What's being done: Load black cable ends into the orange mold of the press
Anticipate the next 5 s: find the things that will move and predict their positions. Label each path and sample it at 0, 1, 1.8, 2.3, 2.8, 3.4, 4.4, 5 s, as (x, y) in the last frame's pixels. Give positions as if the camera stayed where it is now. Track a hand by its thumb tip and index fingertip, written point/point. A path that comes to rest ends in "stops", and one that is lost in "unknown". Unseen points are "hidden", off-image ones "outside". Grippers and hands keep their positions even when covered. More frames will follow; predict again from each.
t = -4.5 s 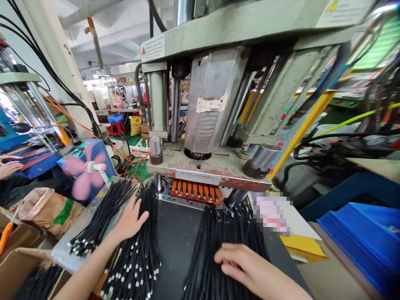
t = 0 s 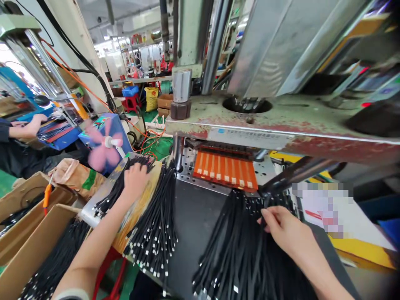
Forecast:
pair of black cables: hidden hidden (207, 157) (207, 159) (208, 162) (220, 155) stops
pair of black cables: hidden hidden hidden hidden hidden hidden (258, 168) (218, 156)
left hand: (150, 174)/(146, 172) (253, 181)/(244, 185) (198, 178)/(207, 174) unknown

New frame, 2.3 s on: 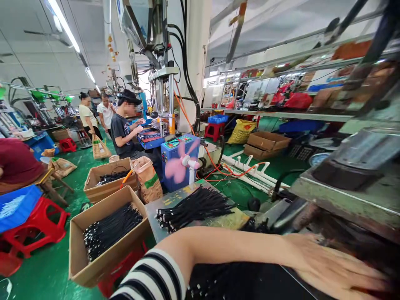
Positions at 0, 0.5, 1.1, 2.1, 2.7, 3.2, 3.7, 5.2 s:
pair of black cables: hidden hidden hidden outside outside (393, 293) outside outside

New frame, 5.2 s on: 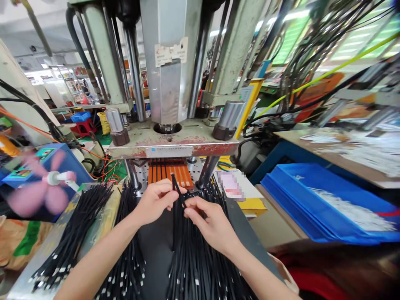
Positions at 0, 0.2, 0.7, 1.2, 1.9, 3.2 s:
pair of black cables: (177, 196) (180, 187) (175, 172) stops
left hand: (180, 192)/(185, 198) (186, 185)/(188, 189) (177, 172)/(177, 162) (178, 182)/(179, 172) (140, 189)/(138, 188) (202, 162)/(209, 164)
right hand: (186, 208)/(186, 214) (180, 207)/(179, 212) (174, 168)/(175, 173) (179, 169)/(176, 167) (201, 206)/(210, 211) (185, 184)/(187, 190)

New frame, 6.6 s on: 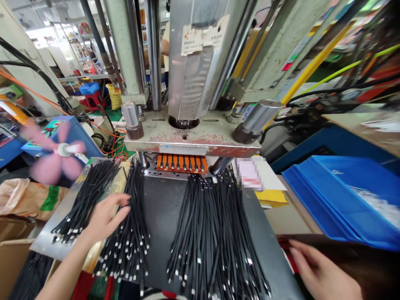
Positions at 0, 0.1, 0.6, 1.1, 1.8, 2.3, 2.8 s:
pair of black cables: hidden hidden hidden hidden (181, 192) (155, 199) hidden
left hand: (121, 213)/(125, 205) (156, 200)/(160, 197) (134, 166)/(137, 166) (131, 177)/(131, 182) (184, 188)/(186, 191) (139, 172)/(136, 177) unknown
right hand: (292, 246)/(286, 242) (267, 226)/(263, 220) (191, 210)/(183, 212) (222, 228)/(206, 221) (188, 203)/(190, 193) (167, 231)/(172, 235) (164, 176)/(160, 169)

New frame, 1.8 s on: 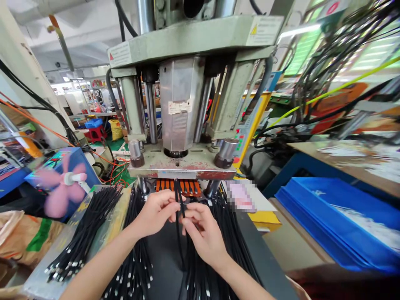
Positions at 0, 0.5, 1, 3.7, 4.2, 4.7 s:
pair of black cables: (179, 212) (156, 224) hidden (158, 239) stops
left hand: (180, 203)/(182, 206) (142, 194)/(139, 200) unknown
right hand: (185, 218)/(186, 209) (169, 255)/(174, 260) (164, 197)/(160, 192) unknown

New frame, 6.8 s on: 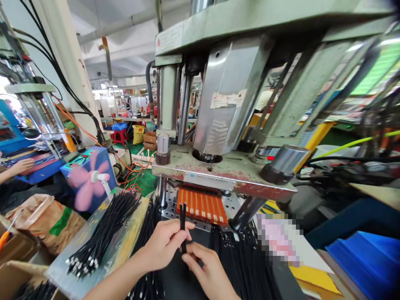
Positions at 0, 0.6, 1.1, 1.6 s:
left hand: (185, 231)/(193, 235) (183, 225)/(193, 228) stops
right hand: (184, 252)/(188, 265) (182, 246)/(180, 253) (182, 245)/(183, 257) (177, 255)/(184, 267)

